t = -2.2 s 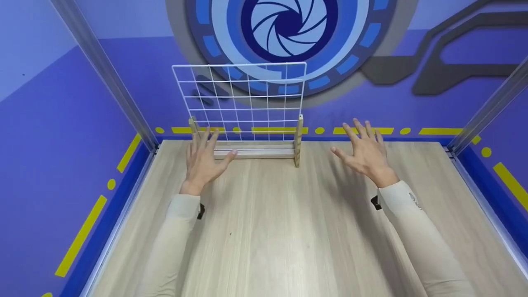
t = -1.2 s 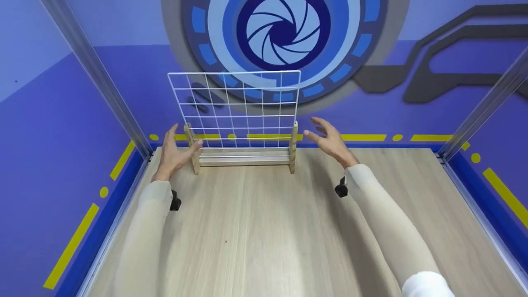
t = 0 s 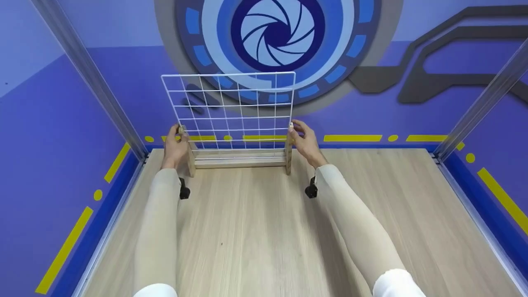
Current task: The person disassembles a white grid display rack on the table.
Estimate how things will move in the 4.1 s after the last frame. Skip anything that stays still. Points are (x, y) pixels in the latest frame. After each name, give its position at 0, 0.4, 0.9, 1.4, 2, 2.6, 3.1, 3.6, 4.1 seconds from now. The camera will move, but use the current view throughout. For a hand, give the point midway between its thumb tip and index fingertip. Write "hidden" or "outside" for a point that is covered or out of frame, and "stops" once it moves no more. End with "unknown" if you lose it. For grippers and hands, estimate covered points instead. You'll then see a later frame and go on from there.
white wire grid panel: (233, 120) (232, 122) (231, 125) (227, 132) (221, 138) (209, 145) (205, 149) (201, 150) (200, 148)
wooden slotted rack stand: (239, 161) (238, 162) (238, 166) (236, 172) (232, 178) (223, 185) (219, 190) stops
left hand: (186, 132) (183, 136) (180, 145) (178, 154) (173, 167) (161, 182) (157, 193) (157, 198) (157, 199)
right hand: (293, 129) (292, 128) (292, 128) (291, 129) (285, 130) (272, 131) (265, 131) (258, 129) (255, 126)

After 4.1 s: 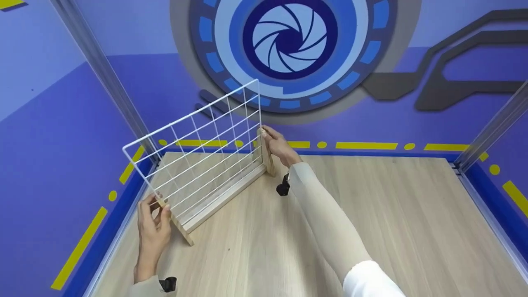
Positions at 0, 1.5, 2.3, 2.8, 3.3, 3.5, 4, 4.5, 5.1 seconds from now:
right hand: (265, 132) (250, 143) (222, 160) (217, 159) (217, 158) (216, 159) (215, 159) (216, 157) (215, 154)

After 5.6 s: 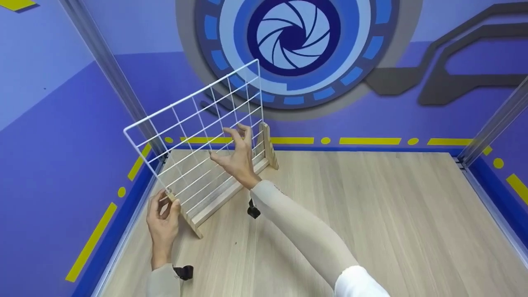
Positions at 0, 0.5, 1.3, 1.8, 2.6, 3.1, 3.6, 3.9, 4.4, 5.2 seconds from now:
white wire grid panel: (211, 139) (210, 135) (207, 129) (206, 126) (204, 119) (203, 113) (200, 112) (199, 109) (195, 106) (200, 105)
right hand: (219, 144) (218, 141) (216, 135) (215, 132) (214, 127) (213, 122) (211, 121) (210, 119) (207, 117) (212, 116)

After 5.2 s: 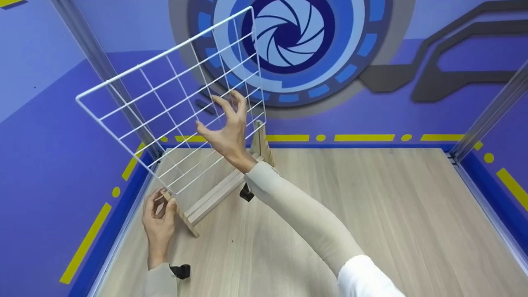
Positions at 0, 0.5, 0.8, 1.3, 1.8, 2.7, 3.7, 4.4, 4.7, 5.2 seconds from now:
white wire grid panel: (195, 102) (205, 103) (213, 104) (223, 107) (238, 109) (267, 117) (289, 127) (303, 133) (310, 135) (316, 139)
right hand: (207, 113) (217, 113) (224, 113) (236, 118) (250, 122) (274, 125) (294, 132) (307, 137) (313, 138) (320, 141)

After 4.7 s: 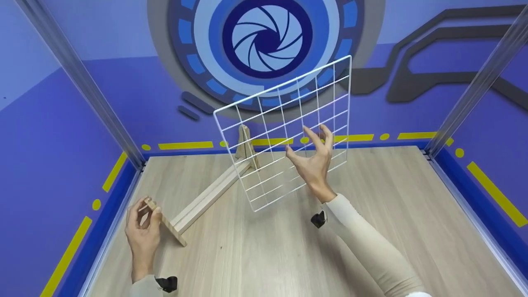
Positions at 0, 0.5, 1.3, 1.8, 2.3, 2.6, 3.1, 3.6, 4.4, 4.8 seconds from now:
white wire grid panel: (293, 137) (300, 141) (313, 149) (321, 154) (326, 160) (328, 162) (332, 166) (334, 168) (336, 173) (337, 176)
right hand: (296, 140) (303, 142) (316, 150) (324, 153) (328, 156) (331, 156) (333, 159) (335, 160) (335, 166) (335, 168)

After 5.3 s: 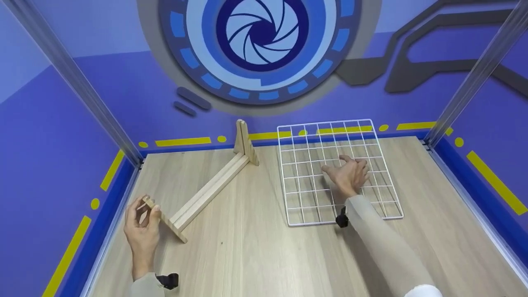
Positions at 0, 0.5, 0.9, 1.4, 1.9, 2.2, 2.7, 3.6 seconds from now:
white wire grid panel: (336, 171) (336, 174) (336, 177) (336, 180) stops
right hand: (333, 165) (333, 168) (332, 171) (331, 174) stops

